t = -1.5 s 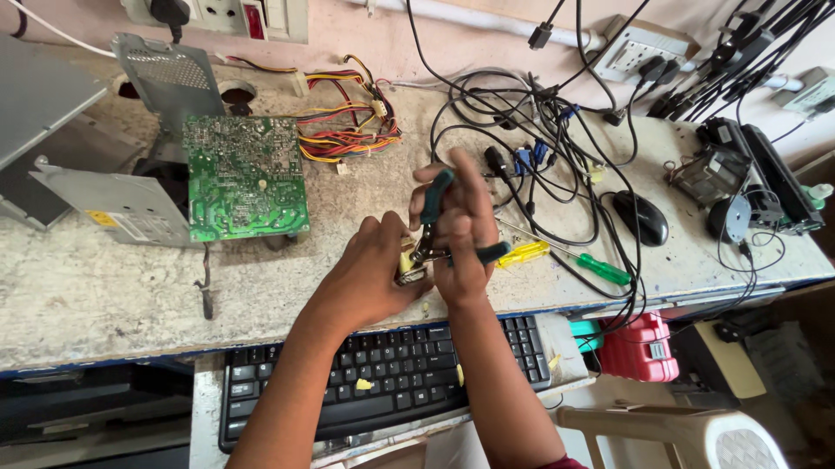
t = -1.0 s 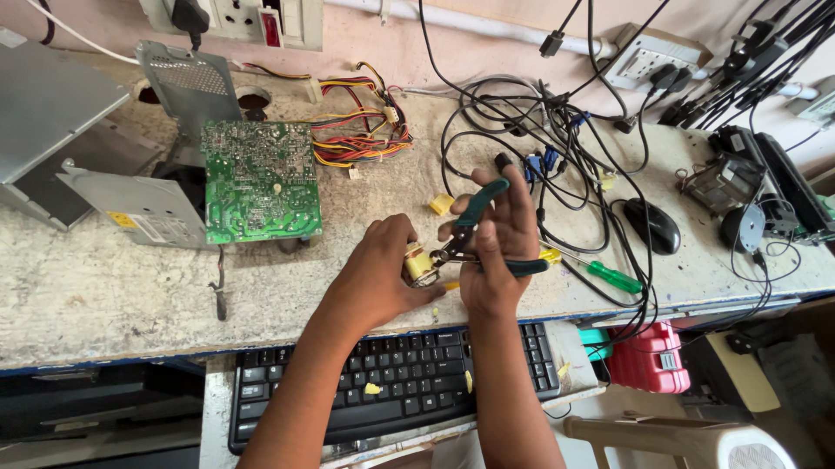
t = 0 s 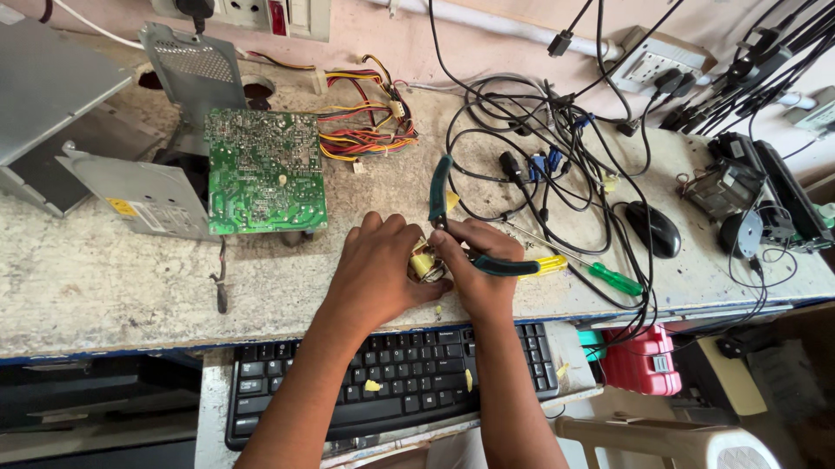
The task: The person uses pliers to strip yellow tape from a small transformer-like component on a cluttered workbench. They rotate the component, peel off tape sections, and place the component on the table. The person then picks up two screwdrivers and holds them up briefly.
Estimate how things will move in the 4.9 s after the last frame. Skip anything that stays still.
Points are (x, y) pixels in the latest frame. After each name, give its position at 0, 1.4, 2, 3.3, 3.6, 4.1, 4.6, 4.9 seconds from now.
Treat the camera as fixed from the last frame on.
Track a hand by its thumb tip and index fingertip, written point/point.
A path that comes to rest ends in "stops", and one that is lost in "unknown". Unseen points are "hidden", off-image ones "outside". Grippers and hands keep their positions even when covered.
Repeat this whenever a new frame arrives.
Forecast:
right hand: (437, 237)/(439, 226) (427, 237)/(426, 229) (425, 239)/(423, 228) (435, 252)/(431, 243) (430, 244)/(425, 234) (429, 242)/(424, 233) (426, 241)/(424, 233) (433, 246)/(430, 239)

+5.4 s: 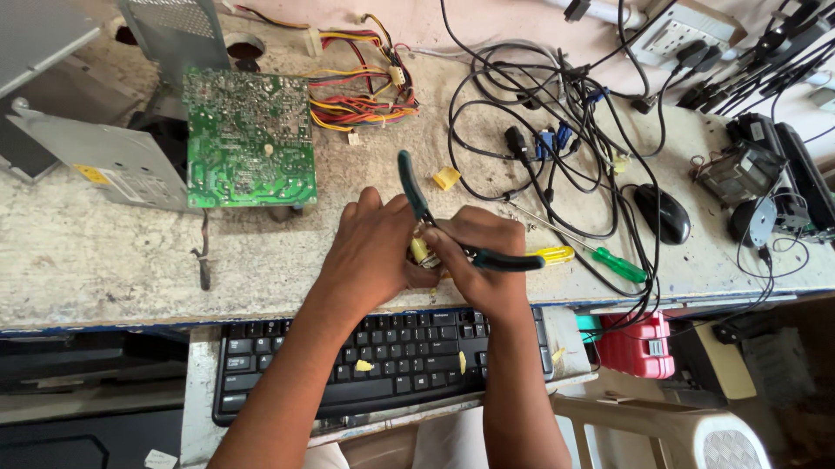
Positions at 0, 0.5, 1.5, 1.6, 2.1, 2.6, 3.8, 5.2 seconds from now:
teal-handled pliers: (441, 234) (440, 224) (437, 220) (438, 221) (450, 227) (476, 235) (445, 246) (459, 235)
left hand: (428, 284)/(421, 231) (430, 282)/(418, 229) (431, 282)/(420, 231) (433, 282)/(420, 232) (436, 279)/(425, 230) (421, 267)/(422, 217) (431, 274)/(416, 217) (428, 279)/(411, 227)
right hand: (431, 233)/(427, 226) (430, 224)/(425, 212) (428, 223)/(427, 217) (427, 218)/(425, 213) (446, 228)/(439, 224) (472, 225)/(460, 218) (433, 243)/(431, 235) (450, 229)/(436, 224)

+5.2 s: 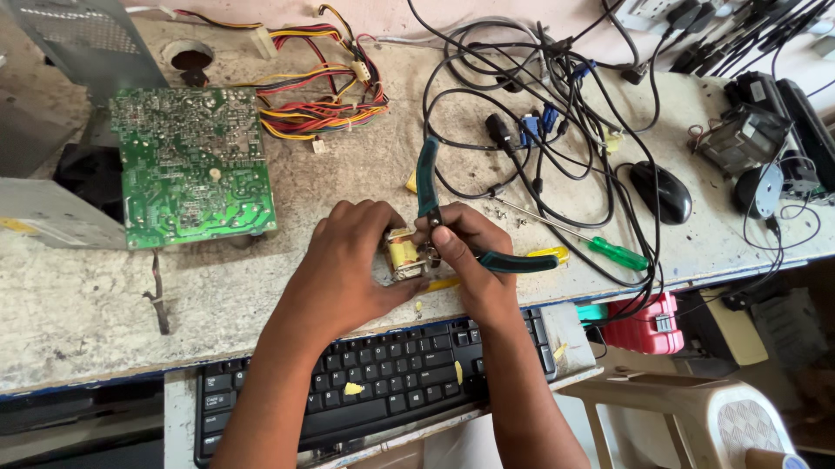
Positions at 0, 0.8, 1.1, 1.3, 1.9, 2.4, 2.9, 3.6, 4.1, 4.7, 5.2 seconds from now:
teal-handled pliers: (446, 237) (437, 239) (435, 239) (436, 239) (430, 244) (441, 243) (463, 233) (438, 243) (454, 234) stops
left hand: (418, 286)/(394, 234) (411, 282)/(409, 224) (411, 291)/(413, 232) (413, 289)/(417, 230) (403, 287)/(410, 231) (405, 287)/(413, 222) (411, 290)/(413, 224) (407, 292)/(398, 226) (391, 263)/(404, 246) (386, 261)/(387, 251) (392, 247)/(381, 247)
right hand: (435, 232)/(421, 227) (430, 232)/(420, 238) (428, 230)/(421, 243) (429, 228)/(422, 242) (417, 236)/(421, 247) (431, 231)/(427, 245) (456, 223)/(440, 237) (432, 241)/(424, 249) (453, 226)/(434, 223) (437, 232)/(427, 231) (441, 221)/(427, 224)

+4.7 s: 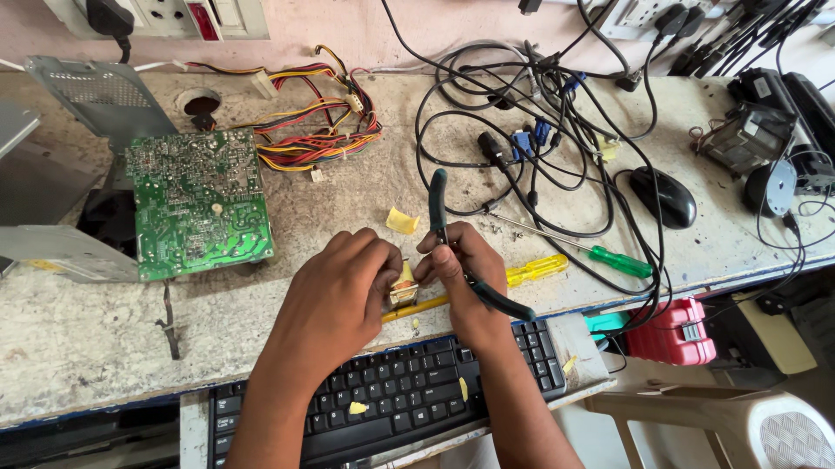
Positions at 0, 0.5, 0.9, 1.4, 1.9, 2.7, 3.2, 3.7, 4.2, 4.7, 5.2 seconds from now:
teal-handled pliers: (450, 254) (451, 249) (438, 246) (443, 245) (436, 250) (447, 250) (449, 276) (448, 274) (452, 266) (447, 256) (457, 257)
small copper-wound transformer: (403, 283) (402, 283) (396, 275) (392, 280) (392, 278) (397, 295) (391, 266) (394, 260) (391, 256) (388, 260) (367, 281)
left hand: (387, 280)/(388, 270) (393, 266)/(382, 266) (371, 279)/(372, 257) (383, 272)/(386, 254) (372, 282)/(378, 255) (383, 289)/(377, 273) (373, 264)/(372, 252) (375, 271)/(377, 260) (380, 282)/(372, 272) (371, 276)/(377, 266) (358, 252)/(350, 251)
right hand: (435, 249)/(428, 249) (440, 238)/(428, 241) (422, 237)/(414, 239) (428, 232)/(418, 236) (421, 238)/(415, 243) (421, 242)/(426, 248) (386, 295)/(408, 249) (392, 280)/(411, 250) (397, 269)/(414, 254) (394, 262)/(405, 256) (414, 232)/(435, 247)

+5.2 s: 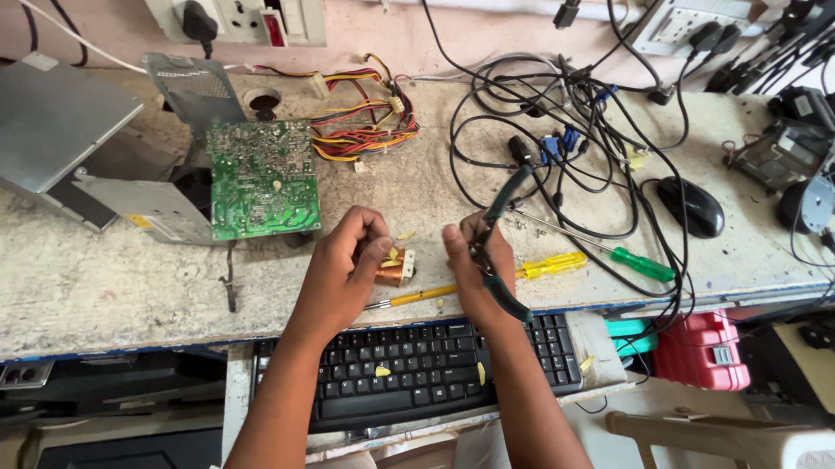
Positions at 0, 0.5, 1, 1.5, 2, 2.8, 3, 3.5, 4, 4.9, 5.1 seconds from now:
teal-handled pliers: (481, 250) (489, 229) (477, 208) stops
small copper-wound transformer: (395, 267) (396, 262) (405, 261) (413, 258) (451, 281) (498, 235) (480, 248) (470, 269) (466, 271) (440, 258) (459, 240)
strip of yellow tape: hidden hidden hidden hidden hidden hidden hidden (448, 273) (433, 263) (405, 243) (352, 277)
left hand: (389, 239)/(382, 238) (390, 261)/(398, 226) (398, 245)/(407, 226) (403, 247)/(402, 243) (435, 283)/(429, 274) (500, 278)/(493, 284) (487, 289)/(471, 302) (475, 280)/(444, 277) (466, 271)/(454, 282) (421, 248)/(414, 245) (386, 270)/(376, 261)
right hand: (442, 225)/(461, 242) (470, 217)/(483, 200) (449, 268)/(439, 214) (410, 274)/(415, 233) (448, 246)/(432, 263) (512, 203)/(483, 221) (522, 210)/(471, 225) (514, 275)/(449, 245) (478, 235)/(442, 255) (445, 293)/(423, 231) (477, 249)/(434, 224)

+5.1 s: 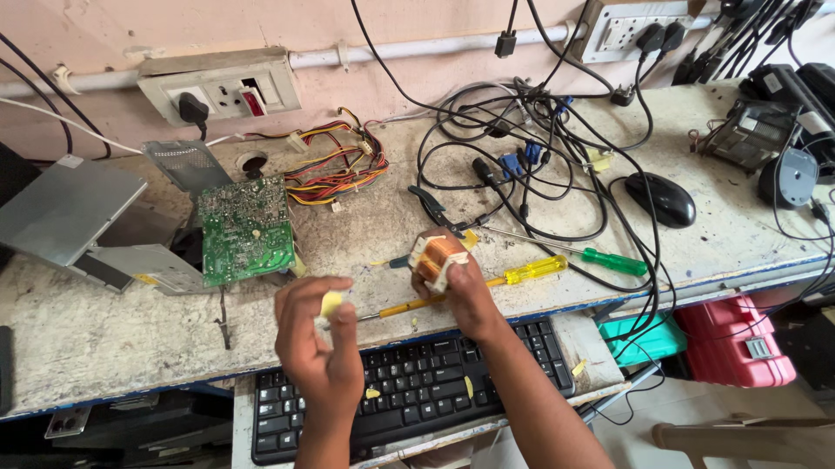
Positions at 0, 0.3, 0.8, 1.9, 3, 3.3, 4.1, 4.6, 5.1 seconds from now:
small copper-wound transformer: (438, 259) (430, 278) (429, 283) (427, 299) (467, 234) (452, 242) (417, 265) (398, 250) (399, 249)
strip of yellow tape: (330, 305) (372, 301) (381, 300) hidden (427, 361) (415, 385) (409, 344) stops
left hand: (360, 295)/(351, 288) (408, 300)/(390, 287) (421, 308)/(393, 308) (427, 321)/(411, 341) (420, 370)/(415, 366) (408, 402)/(406, 398) (434, 280)/(405, 249) (395, 240)/(401, 216) (415, 254)/(395, 199)
right hand: (453, 265)/(417, 248) (443, 284)/(418, 284) (442, 280)/(414, 289) (439, 287)/(422, 316) (501, 223)/(457, 234) (472, 235)/(441, 232) (405, 276)/(420, 234) (394, 266)/(397, 211) (407, 240)/(397, 206)

